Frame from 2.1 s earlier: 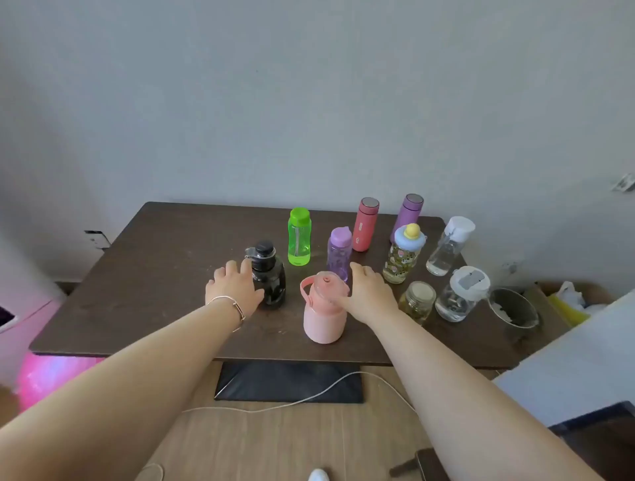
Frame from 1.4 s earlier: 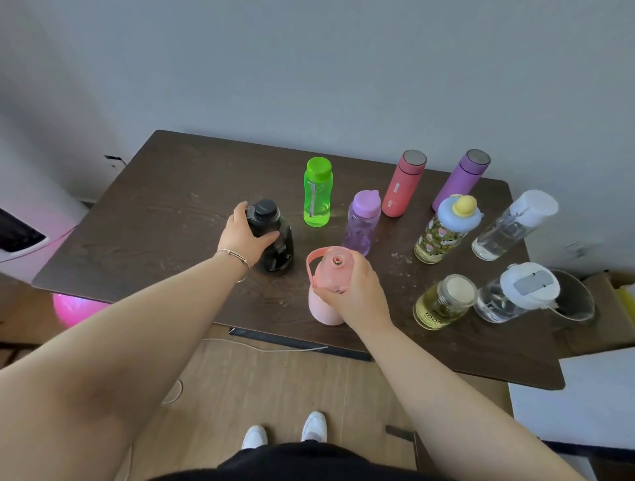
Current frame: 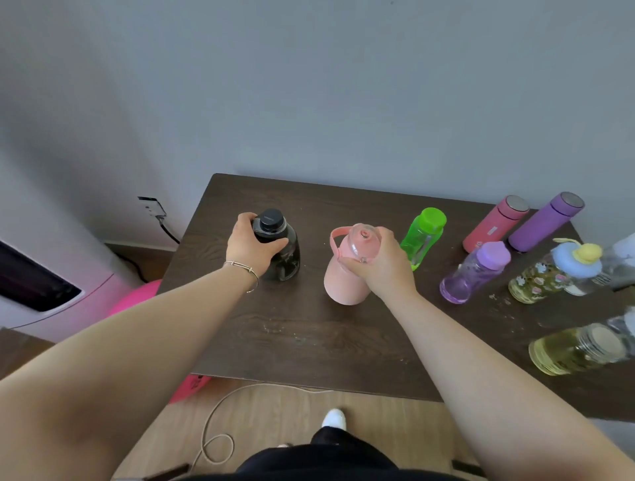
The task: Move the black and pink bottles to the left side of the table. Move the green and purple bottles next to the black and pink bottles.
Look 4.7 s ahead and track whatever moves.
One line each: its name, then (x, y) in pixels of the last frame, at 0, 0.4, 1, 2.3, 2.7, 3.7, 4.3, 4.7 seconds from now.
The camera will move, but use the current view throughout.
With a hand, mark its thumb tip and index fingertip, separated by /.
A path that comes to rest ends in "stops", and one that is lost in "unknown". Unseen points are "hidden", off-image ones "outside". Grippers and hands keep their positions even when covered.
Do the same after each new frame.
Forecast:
large black bottle: (278, 247) (251, 222) (239, 178) (242, 168) stops
pale pink jug bottle: (352, 266) (322, 225) (298, 191) (279, 178) stops
left hand: (285, 240)/(256, 218) (259, 213)/(227, 195) (243, 168)/(223, 154) (244, 160)/(232, 131) (241, 174)/(240, 139) (387, 238)/(390, 197) (429, 243)/(419, 206) (427, 247)/(415, 219)
right hand: (341, 260)/(371, 231) (311, 216)/(335, 192) (283, 176)/(309, 162) (264, 164)/(291, 141) (285, 181)/(295, 155) (436, 241)/(456, 208) (478, 262)/(512, 242) (471, 261)/(495, 253)

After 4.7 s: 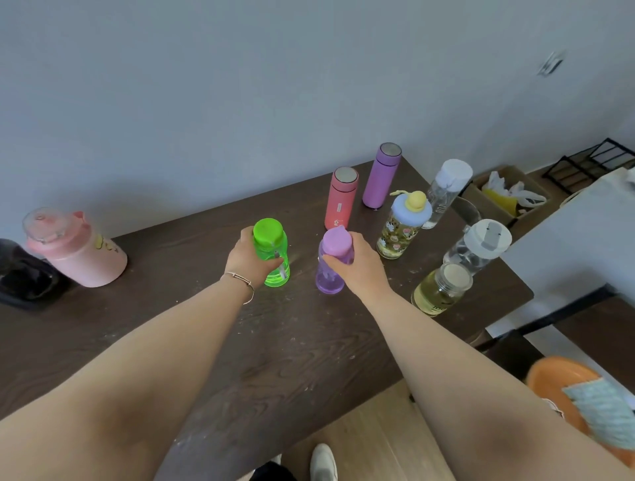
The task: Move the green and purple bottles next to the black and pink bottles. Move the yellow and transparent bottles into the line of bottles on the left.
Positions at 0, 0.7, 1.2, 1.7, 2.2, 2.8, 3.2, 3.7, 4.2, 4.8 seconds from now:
green bottle: (272, 253) (235, 274) (97, 318) outside outside (9, 319) stops
translucent purple bottle: (334, 261) (316, 264) (197, 280) (87, 298) (69, 297) (74, 295) stops
left hand: (281, 261)/(256, 234) (244, 278)/(213, 259) (103, 322)/(60, 307) outside outside outside (3, 353)/outside (48, 401)/(7, 354) (220, 372)/(192, 319) (336, 309)/(322, 258)
right hand: (324, 258)/(345, 236) (309, 261)/(325, 236) (175, 282)/(193, 252) (47, 301)/(80, 267) (25, 303)/(60, 270) (33, 302)/(68, 267) (52, 320)/(82, 279) (130, 351)/(140, 300) (295, 353)/(311, 301) (415, 318)/(444, 278)

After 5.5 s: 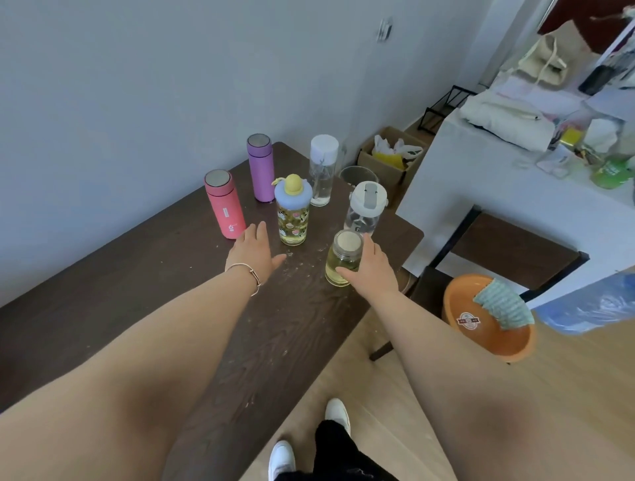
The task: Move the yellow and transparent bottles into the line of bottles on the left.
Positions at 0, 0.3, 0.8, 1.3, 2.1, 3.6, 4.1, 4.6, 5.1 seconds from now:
patterned bottle with blue and yellow lid: (293, 210) (293, 210) (289, 212) (284, 226) (165, 317) outside outside outside outside
glass jar of yellow liquid: (343, 258) (343, 258) (342, 261) (340, 259) (269, 298) outside outside outside outside
left hand: (284, 254)/(258, 220) (299, 232)/(265, 209) (306, 224)/(280, 211) (300, 239)/(275, 226) (190, 333)/(145, 325) outside outside outside outside
right hand: (335, 266)/(365, 234) (336, 264)/(353, 240) (337, 264)/(351, 240) (336, 264)/(350, 241) (255, 324)/(274, 290) outside outside outside outside

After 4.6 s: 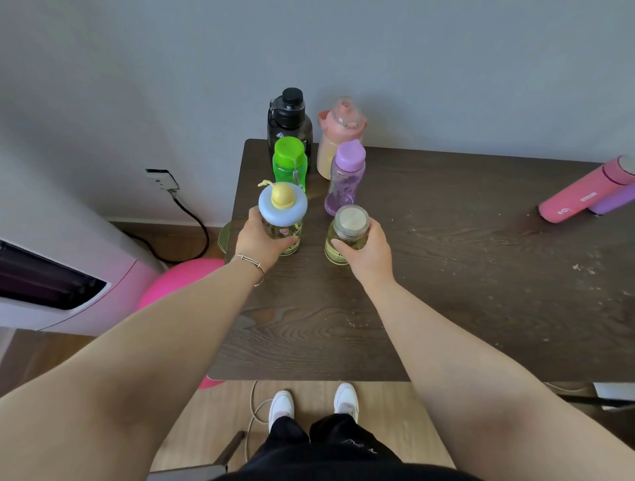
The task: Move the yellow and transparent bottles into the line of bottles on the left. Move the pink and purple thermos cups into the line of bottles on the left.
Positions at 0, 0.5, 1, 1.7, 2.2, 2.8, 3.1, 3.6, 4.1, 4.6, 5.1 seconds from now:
pink thermos: (587, 190) (587, 190) (587, 190) (587, 190) (587, 190) (587, 190) (587, 190) (587, 190) (588, 190) (587, 191) (577, 199)
purple thermos: (614, 199) (614, 199) (614, 199) (614, 199) (614, 199) (614, 199) (614, 199) (614, 199) (625, 183) (626, 184) (628, 201)
left hand: (296, 238)/(267, 216) (296, 241)/(266, 219) (284, 268)/(262, 246) (387, 301)/(380, 257) (542, 314)/(532, 265) (581, 267)/(578, 223) (593, 246)/(583, 205) (619, 205)/(591, 171) (612, 198)/(582, 175) (610, 199)/(587, 177) (603, 205)/(576, 181)
right hand: (332, 242)/(360, 220) (333, 243)/(361, 221) (341, 263)/(370, 240) (464, 314)/(492, 279) (626, 348)/outside outside outside outside outside outside outside

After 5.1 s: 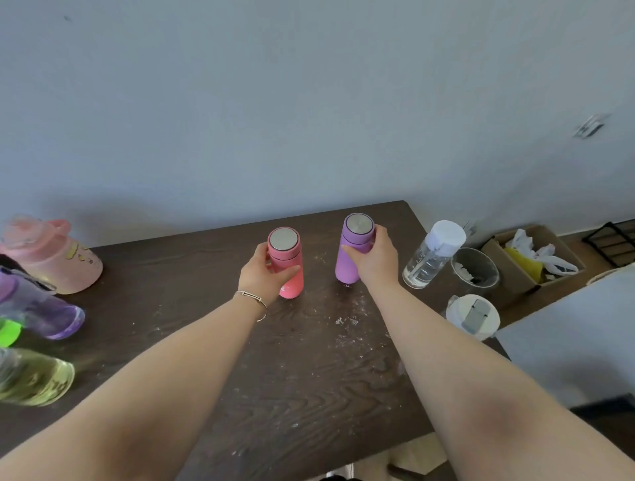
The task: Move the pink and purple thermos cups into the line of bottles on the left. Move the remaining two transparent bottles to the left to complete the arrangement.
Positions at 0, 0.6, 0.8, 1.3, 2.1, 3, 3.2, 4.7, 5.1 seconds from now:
pink thermos: (287, 263) (222, 345) (195, 381) outside outside outside outside outside outside
purple thermos: (353, 248) (316, 337) (300, 359) (191, 454) outside outside outside outside outside
left hand: (298, 268)/(277, 247) (233, 354)/(214, 319) (208, 389)/(186, 353) outside outside outside outside outside/(211, 451) (322, 431)/(314, 377)
right hand: (344, 247)/(366, 229) (301, 345)/(332, 318) (281, 374)/(314, 339) outside/(198, 430) outside outside outside outside/(367, 455) (424, 455)/(464, 419)

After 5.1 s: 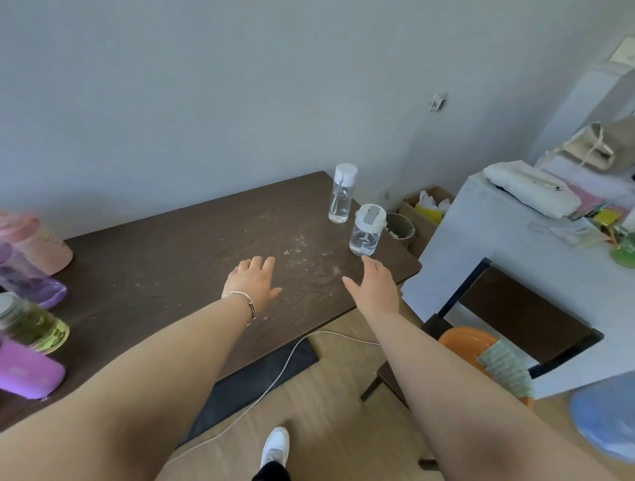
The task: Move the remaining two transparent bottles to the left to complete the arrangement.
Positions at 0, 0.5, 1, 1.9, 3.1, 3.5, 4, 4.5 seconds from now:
tall clear bottle with white cap: (342, 193) (342, 193) (342, 193) (341, 195) (260, 250) (179, 304) (28, 405) outside
short clear bottle with grey flip lid: (367, 230) (367, 230) (364, 237) (363, 238) (333, 262) (266, 282) (163, 341) (50, 400)
left hand: (280, 285)/(269, 258) (300, 229)/(292, 211) (323, 201)/(312, 186) (352, 187)/(336, 173) (269, 242)/(245, 226) (187, 296)/(147, 283) (10, 409)/outside outside
right hand: (344, 277)/(364, 255) (363, 233)/(389, 221) (356, 222)/(381, 207) (360, 222)/(381, 204) (322, 256)/(347, 232) (252, 288)/(275, 254) (106, 373)/(144, 318) outside

